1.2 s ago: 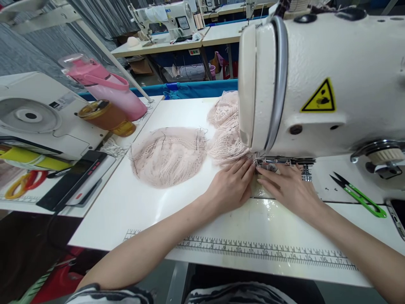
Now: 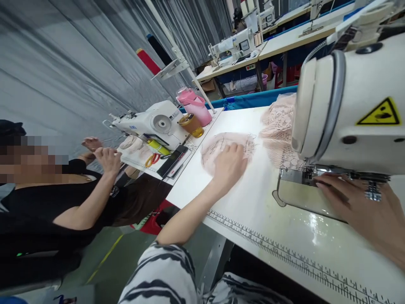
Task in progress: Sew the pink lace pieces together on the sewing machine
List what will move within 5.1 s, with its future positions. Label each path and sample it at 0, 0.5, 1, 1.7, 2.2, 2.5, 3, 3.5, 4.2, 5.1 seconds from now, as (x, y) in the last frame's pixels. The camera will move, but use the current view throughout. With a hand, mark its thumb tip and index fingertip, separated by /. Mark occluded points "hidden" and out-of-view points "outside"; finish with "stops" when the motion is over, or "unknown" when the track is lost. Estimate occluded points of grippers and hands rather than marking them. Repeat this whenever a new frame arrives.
pink lace piece: (225, 153) (230, 153) (225, 178) (288, 209) (284, 201) (285, 200) (285, 198) (290, 186) (286, 176) (280, 169)
left hand: (246, 156)/(246, 152) (232, 152)/(231, 156) (224, 150)/(222, 154) (316, 212)/(316, 185) (309, 202)/(311, 178) (309, 202)/(311, 178) (309, 200)/(311, 177) (300, 242)/(292, 222) (295, 213)/(288, 202) (296, 202)/(298, 199)
right hand: (326, 186)/(320, 182) (325, 183)/(325, 177) (327, 178)/(320, 175) (334, 187)/(317, 182) (326, 189)/(310, 177) (325, 189)/(310, 178) (329, 186)/(315, 175) (322, 206)/(314, 207) (323, 210)/(319, 209) (314, 205)/(303, 201)

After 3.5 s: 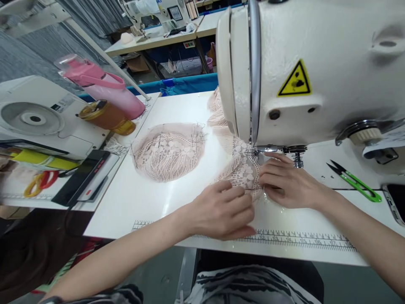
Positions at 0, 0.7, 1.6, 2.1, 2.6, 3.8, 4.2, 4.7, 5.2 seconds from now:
pink lace piece: (240, 176) (236, 167) (230, 161) (230, 160) (232, 159) (228, 155) stops
left hand: (255, 226)/(247, 209) (247, 201)/(241, 192) (248, 189)/(250, 185) (250, 193)/(250, 180) (256, 193)/(255, 179) (239, 179)/(246, 172) (241, 177)/(247, 167) (247, 180)/(255, 165) (249, 178)/(257, 164)
right hand: (269, 185)/(263, 188) (270, 188)/(267, 189) (263, 186)/(254, 186) (261, 186)/(252, 186) (265, 180)/(258, 179) (261, 179)/(250, 180) (262, 175)/(253, 176) (267, 170)/(256, 169) (267, 168)/(258, 165)

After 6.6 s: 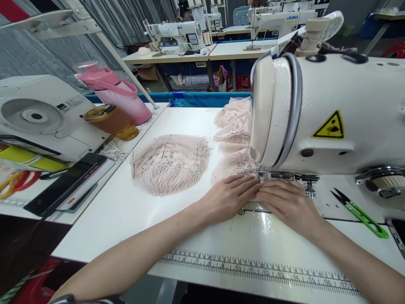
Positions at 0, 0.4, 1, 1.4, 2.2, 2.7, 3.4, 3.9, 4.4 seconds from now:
right hand: (264, 196)/(257, 196) (266, 197)/(256, 197) (270, 192)/(259, 193) (273, 190)/(262, 188) (276, 188)/(265, 186) (267, 191)/(263, 190) (268, 197)/(257, 199) (269, 195)/(259, 196) (272, 193)/(261, 191)

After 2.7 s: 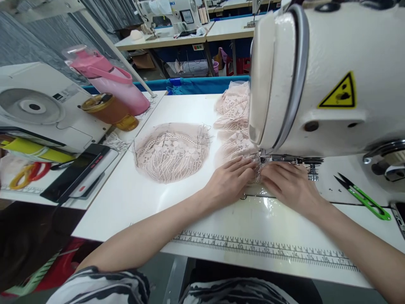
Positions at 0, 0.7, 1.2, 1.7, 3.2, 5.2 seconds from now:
pink lace piece: (236, 152) (236, 153) (236, 152) (238, 152) (236, 150) (241, 136)
left hand: (248, 179)/(255, 174) (253, 185)/(261, 173) (253, 185)/(260, 171) (254, 185)/(262, 170) (255, 182)/(255, 168) (251, 141)/(252, 130)
right hand: (268, 178)/(264, 177) (268, 184)/(258, 185) (269, 182)/(260, 182) (272, 179)/(262, 178) (265, 184)/(260, 172) unknown

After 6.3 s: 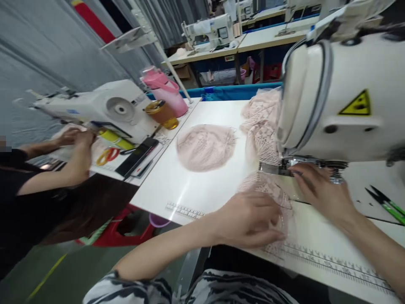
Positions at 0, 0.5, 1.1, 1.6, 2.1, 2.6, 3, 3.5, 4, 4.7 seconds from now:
pink lace piece: (266, 207) (258, 197) (258, 190) (257, 180) (257, 177) (256, 178) (256, 179) (257, 177) (265, 168) (264, 166)
left hand: (282, 233)/(284, 223) (281, 203)/(282, 197) (280, 191)/(286, 174) (281, 185)/(286, 170) (279, 181)/(286, 170) (280, 181)/(287, 169) (280, 180)/(287, 169) (248, 204)/(250, 194) (270, 179)/(266, 180) (273, 180)/(285, 172)
right hand: (301, 178)/(293, 168) (307, 184)/(283, 178) (304, 182)/(288, 181) (303, 180)/(287, 178) (300, 179)/(287, 176) (301, 180)/(287, 176) (301, 179)/(287, 175) (298, 182)/(285, 177) (292, 187)/(284, 185) (291, 188)/(278, 190)

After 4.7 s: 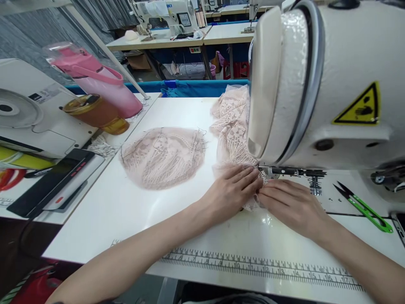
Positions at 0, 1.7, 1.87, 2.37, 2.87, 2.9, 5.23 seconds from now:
pink lace piece: (239, 177) (236, 175) (235, 174) (235, 172) stops
left hand: (251, 192)/(262, 180) (252, 195)/(256, 173) (256, 197)/(257, 173) (256, 195)/(257, 174) (255, 192)/(256, 188) (255, 192)/(255, 187) (255, 201)/(258, 180)

